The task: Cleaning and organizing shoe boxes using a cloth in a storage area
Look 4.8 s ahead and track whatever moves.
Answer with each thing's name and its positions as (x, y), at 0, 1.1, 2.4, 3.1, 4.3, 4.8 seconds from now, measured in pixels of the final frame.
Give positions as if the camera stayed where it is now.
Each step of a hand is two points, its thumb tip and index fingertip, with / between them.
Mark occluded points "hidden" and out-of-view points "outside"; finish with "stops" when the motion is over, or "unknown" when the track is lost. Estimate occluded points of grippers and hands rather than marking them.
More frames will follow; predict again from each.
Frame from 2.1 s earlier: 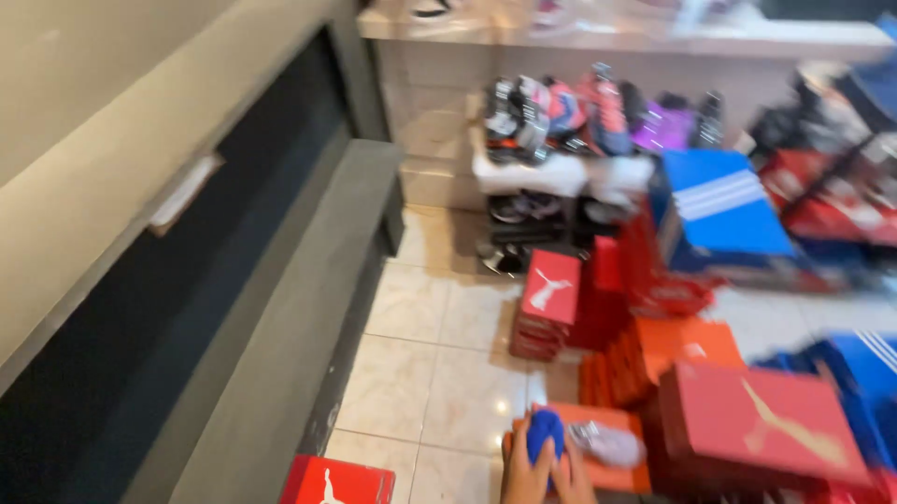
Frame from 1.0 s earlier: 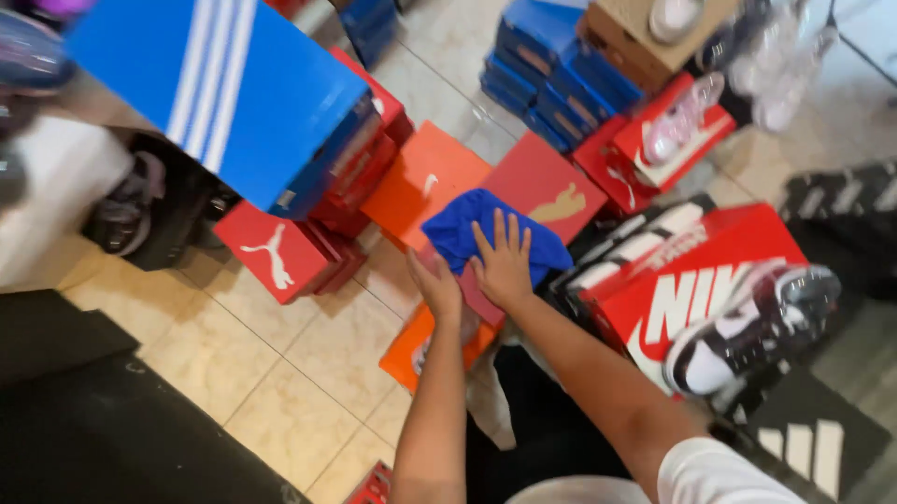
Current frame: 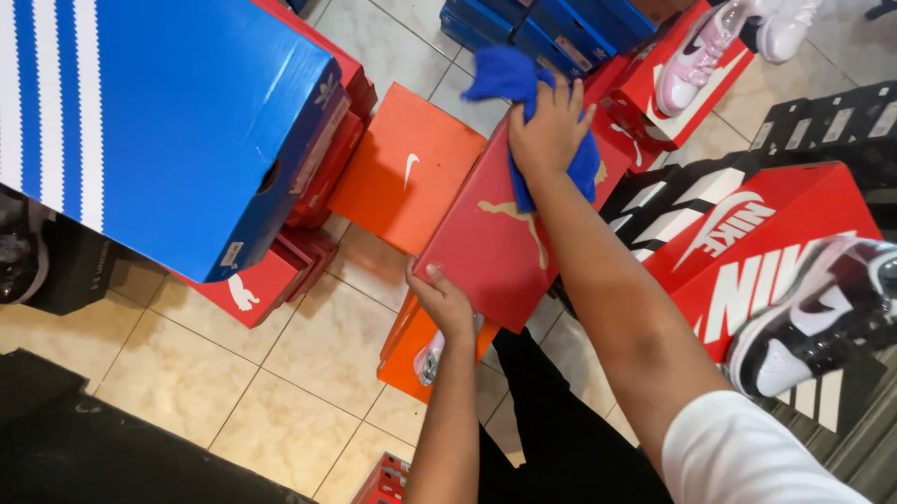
blue cleaning cloth: (540, 126) (448, 232) (591, 178) (579, 235) (405, 270) (465, 180)
red Puma shoe box with gold logo: (516, 217) (541, 194) (494, 212) (482, 191) (500, 212) (477, 241)
left hand: (426, 264)/(411, 254) (430, 263)/(416, 257) (495, 225)/(486, 198) (486, 220)/(471, 194) (407, 258)/(414, 248) (481, 138)/(481, 140)
right hand: (523, 101)/(537, 79) (446, 243)/(435, 208) (610, 176)/(637, 168) (585, 225)/(579, 220) (489, 225)/(499, 190) (498, 242)/(501, 205)

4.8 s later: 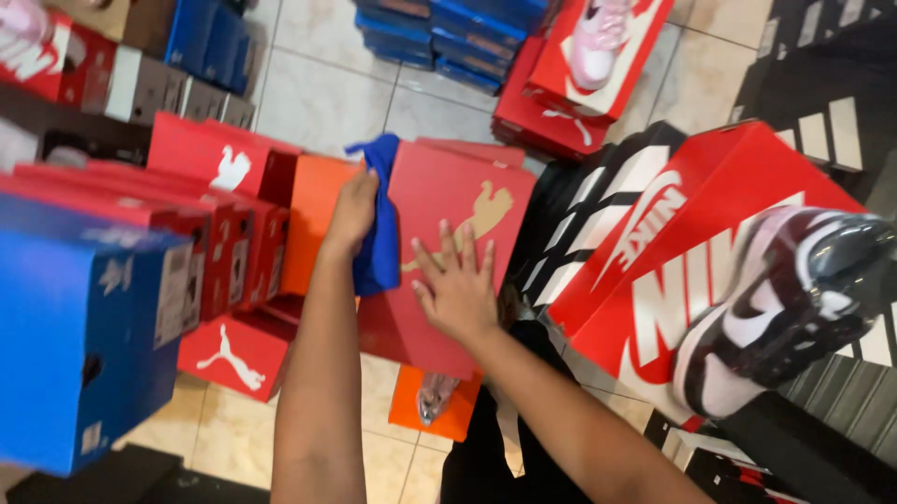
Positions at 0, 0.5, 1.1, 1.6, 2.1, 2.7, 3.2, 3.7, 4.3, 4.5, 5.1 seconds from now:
blue cleaning cloth: (376, 217) (425, 179) (344, 299) (318, 354) (284, 369) outside outside outside outside outside outside
red Puma shoe box with gold logo: (446, 252) (428, 287) (436, 258) (428, 230) (418, 251) (402, 315) (371, 398) outside outside outside outside
left hand: (380, 171)/(390, 168) (495, 165)/(484, 169) (346, 289)/(342, 280) (312, 345)/(298, 344) (284, 370)/(309, 340) outside/(259, 482) outside outside outside outside outside
right hand: (414, 284)/(413, 242) (412, 301)/(407, 272) (471, 309)/(506, 266) (420, 296)/(475, 250) (354, 176)/(372, 182) (324, 332)/(366, 265) outside/(343, 473) outside outside outside outside

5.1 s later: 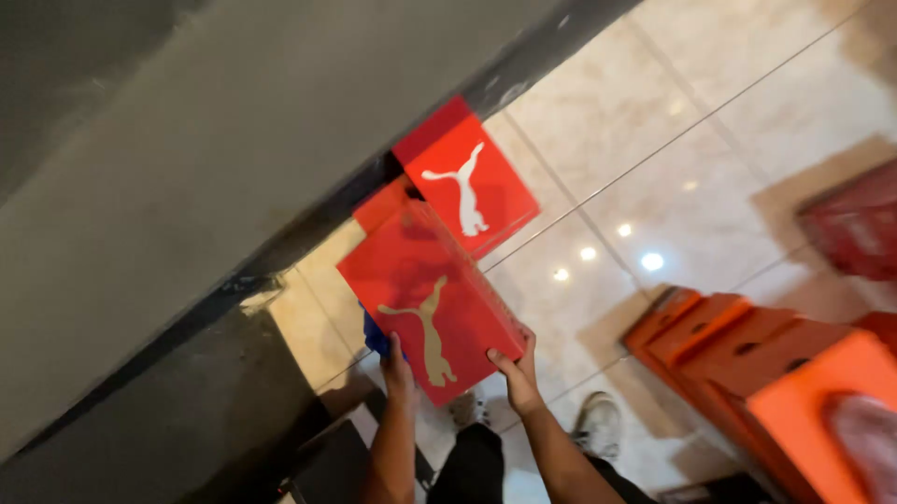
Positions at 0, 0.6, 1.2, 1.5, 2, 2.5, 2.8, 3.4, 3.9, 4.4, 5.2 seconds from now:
blue cleaning cloth: (374, 333) (394, 297) (391, 312) (389, 323) outside hidden hidden outside outside outside outside
red Puma shoe box with gold logo: (429, 302) (433, 273) (403, 271) (399, 250) (399, 250) (399, 250) (399, 250) hidden hidden hidden hidden
left hand: (397, 334)/(399, 325) (412, 299)/(407, 301) (399, 299)/(397, 298) (390, 328)/(386, 326) outside unknown
right hand: (496, 344)/(518, 320) (468, 297)/(490, 289) (445, 281)/(476, 273) (467, 336)/(480, 313) outside unknown

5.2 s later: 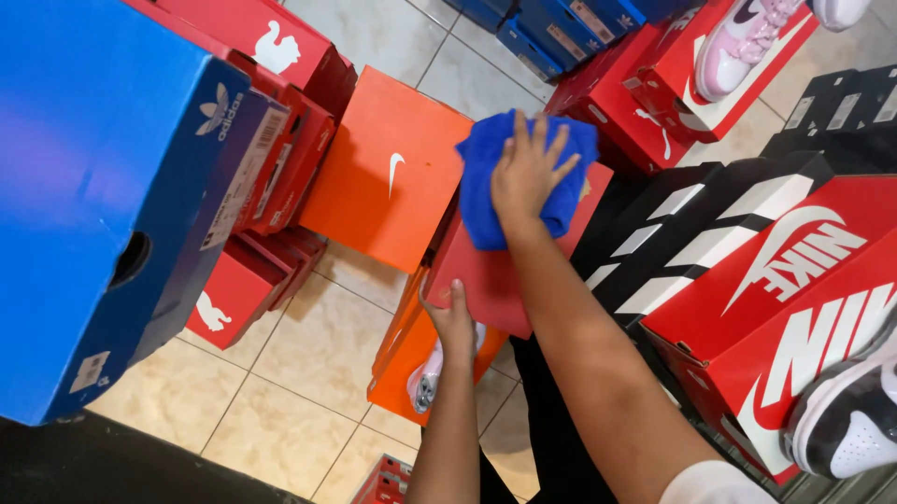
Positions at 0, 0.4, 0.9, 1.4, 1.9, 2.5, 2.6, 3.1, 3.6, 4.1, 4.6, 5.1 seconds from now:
blue cleaning cloth: (524, 176) (488, 211) (543, 196) (578, 182) (581, 189) (566, 194) (554, 220) (521, 347) (490, 269) (437, 287) (565, 261) (596, 240)
red Puma shoe box with gold logo: (519, 238) (528, 231) (539, 261) (543, 255) (526, 243) (519, 211) (514, 208) (544, 226) (530, 224) (516, 248) (514, 231) (504, 264)
left hand: (460, 283)/(431, 282) (462, 283)/(427, 280) (467, 273)/(431, 270) (469, 273)/(427, 266) (460, 271)/(421, 270) (455, 269)/(418, 273) (457, 269)/(418, 274) (477, 274)/(438, 268) (465, 281)/(424, 279) (447, 296)/(423, 289) (474, 313)/(433, 294) (512, 363)/(511, 365)
right hand: (510, 143)/(517, 111) (447, 243)/(448, 233) (505, 204)/(519, 192) (555, 150)/(566, 159) (588, 144)/(599, 156) (594, 203)/(589, 218) (574, 232)/(568, 242) (538, 353)/(551, 349) (484, 303)/(486, 260) (444, 306)/(427, 275) (585, 311)/(607, 287) (608, 230)/(568, 208)

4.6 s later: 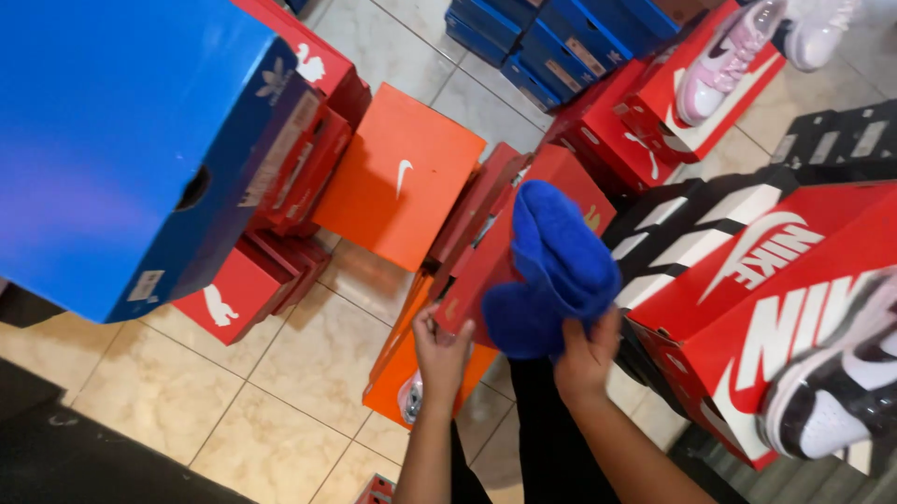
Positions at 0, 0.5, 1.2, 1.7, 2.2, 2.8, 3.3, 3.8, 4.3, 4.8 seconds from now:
blue cleaning cloth: (551, 273) (571, 254) (559, 242) (528, 289) (501, 319) (586, 192) (552, 204) (491, 300) outside outside
red Puma shoe box with gold logo: (516, 249) (492, 276) (489, 262) (499, 259) (506, 253) (510, 233) (484, 263) outside outside outside
left hand: (475, 322)/(439, 307) (505, 364)/(504, 365) (494, 363)/(491, 367) (490, 380)/(487, 385) (484, 374)/(483, 376) (454, 244)/(435, 249) (443, 301)/(400, 284) outside outside outside
right hand: (570, 318)/(587, 295) (580, 246)/(547, 228) (554, 267)/(551, 254) (543, 320)/(521, 306) (528, 326)/(499, 328) (570, 166)/(587, 157) (523, 183)/(538, 187) (467, 255)/(464, 275) outside outside

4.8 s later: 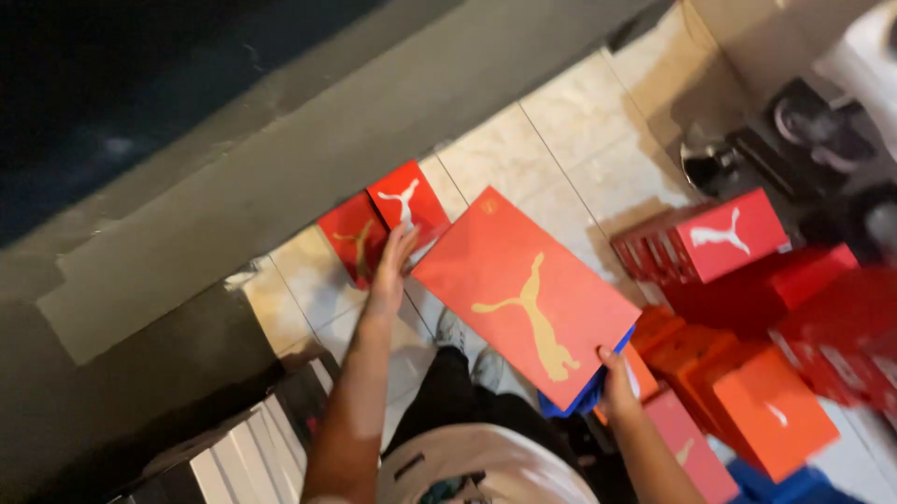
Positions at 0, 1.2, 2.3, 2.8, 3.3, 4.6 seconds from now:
blue cleaning cloth: (589, 389) (426, 294) (407, 271) (470, 306) (540, 342) outside
red Puma shoe box with gold logo: (527, 297) (398, 250) (395, 230) (387, 239) (387, 239) hidden
left hand: (394, 239)/(406, 221) (373, 257)/(372, 254) (365, 230)/(361, 233) (463, 283)/(460, 276) (534, 306)/(533, 296) (823, 436)/(823, 442)
right hand: (600, 353)/(591, 335) (418, 278)/(438, 268) (404, 248)/(418, 249) (469, 325)/(471, 306) (533, 353)/(547, 333) outside

